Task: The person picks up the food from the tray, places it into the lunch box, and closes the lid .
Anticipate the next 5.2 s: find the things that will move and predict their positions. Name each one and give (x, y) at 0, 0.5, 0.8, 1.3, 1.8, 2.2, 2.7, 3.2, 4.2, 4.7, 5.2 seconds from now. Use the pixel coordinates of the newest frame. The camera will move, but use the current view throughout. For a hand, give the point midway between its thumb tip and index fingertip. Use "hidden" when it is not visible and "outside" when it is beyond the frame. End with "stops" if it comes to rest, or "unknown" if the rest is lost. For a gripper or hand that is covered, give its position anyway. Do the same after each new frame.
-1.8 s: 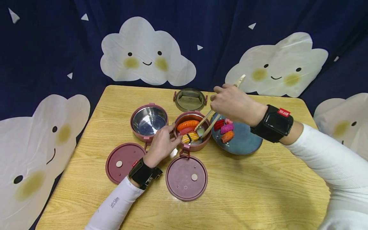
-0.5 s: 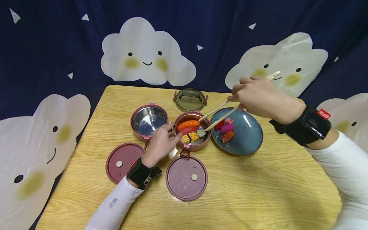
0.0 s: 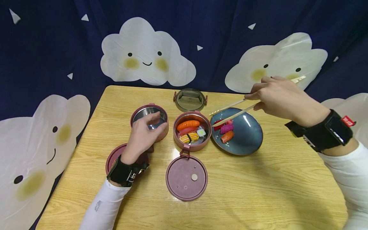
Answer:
wooden tongs: (251, 103) (255, 108) (254, 109) (251, 109) (246, 109) (243, 109) (245, 106) (249, 106) (253, 99) (245, 94) (223, 90)
red tuna sushi: (218, 124) (218, 124) (218, 124) (218, 124) (218, 124) (219, 124) (218, 121) (220, 120) (221, 115) (211, 108) (188, 104)
left hand: (165, 119) (136, 113) (132, 116) (135, 121) stops
right hand: (252, 105) (258, 109) (257, 111) (254, 111) (248, 112) (247, 110) (249, 107) (252, 106) (256, 101) (250, 93) (227, 89)

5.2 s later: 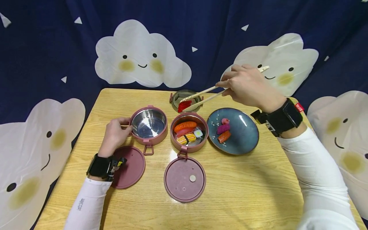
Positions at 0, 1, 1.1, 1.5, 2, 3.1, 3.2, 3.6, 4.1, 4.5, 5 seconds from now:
wooden tongs: (219, 91) (171, 102) (170, 103) (167, 105) (161, 106) (178, 102) (183, 100) (208, 98) (243, 103) (259, 113) (263, 122)
red tuna sushi: (184, 105) (148, 117) (148, 118) (146, 120) (142, 121) stops
right hand: (222, 89) (177, 100) (176, 101) (172, 103) (167, 106) (183, 101) (187, 100) (210, 98) (245, 105) (262, 114) (266, 122)

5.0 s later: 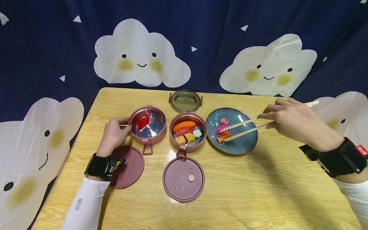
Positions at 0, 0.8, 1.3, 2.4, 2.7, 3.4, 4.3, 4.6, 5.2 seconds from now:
wooden tongs: (262, 121) (258, 123) (259, 124) (239, 104) (224, 101) (187, 97) (165, 111) (163, 112) (160, 114)
orange shrimp sushi: (223, 136) (223, 137) (225, 137) (199, 119) (187, 117) (157, 115) (144, 127) (144, 128) (142, 129)
right hand: (265, 122) (261, 124) (262, 122) (241, 103) (226, 102) (192, 97) (169, 109) (168, 111) (167, 112)

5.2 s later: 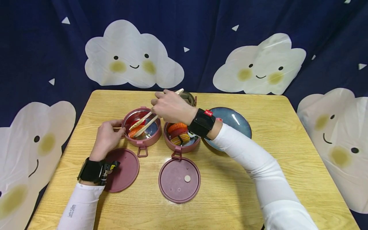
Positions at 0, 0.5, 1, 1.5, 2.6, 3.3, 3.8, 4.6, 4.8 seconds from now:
wooden tongs: (154, 115) (160, 110) (179, 100) (206, 94) (251, 110) (250, 116) (249, 116) (253, 112) (255, 109)
purple sushi: (216, 128) (216, 128) (216, 128) (216, 128) (216, 128) (216, 128) (216, 128) (217, 125) (216, 120)
right hand: (161, 113) (165, 110) (182, 101) (208, 94) (253, 113) (253, 117) (252, 117) (255, 113) (255, 109)

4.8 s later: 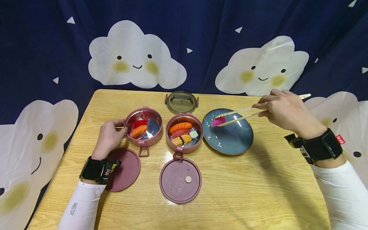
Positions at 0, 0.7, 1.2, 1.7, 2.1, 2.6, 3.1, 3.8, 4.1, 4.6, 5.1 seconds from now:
wooden tongs: (257, 111) (244, 103) (225, 99) (200, 102) (185, 105) (174, 110) (166, 118) (164, 118) (167, 117) stops
purple sushi: (219, 121) (203, 114) (185, 114) (166, 119) (155, 122) (150, 128) (146, 134) stops
right hand: (258, 110) (246, 104) (227, 100) (203, 102) (189, 106) (178, 107) (172, 115) (170, 116) (173, 115) stops

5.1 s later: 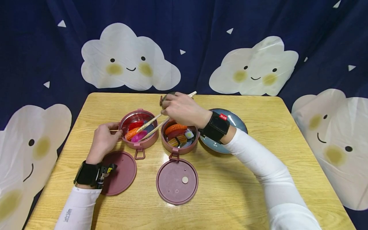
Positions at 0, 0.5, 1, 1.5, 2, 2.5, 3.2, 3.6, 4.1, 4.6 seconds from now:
wooden tongs: (163, 117) (181, 107) (208, 100) (235, 102) (244, 109) (249, 112) (249, 113) (249, 112) (245, 106) (236, 100)
pink-topped sushi roll: (215, 123) (215, 123) (215, 123) (215, 123) (215, 123) (215, 123) (215, 122) (214, 120) (209, 115) (197, 112)
right hand: (168, 117) (184, 110) (210, 103) (235, 105) (246, 111) (249, 114) (250, 116) (251, 113) (247, 107) (237, 102)

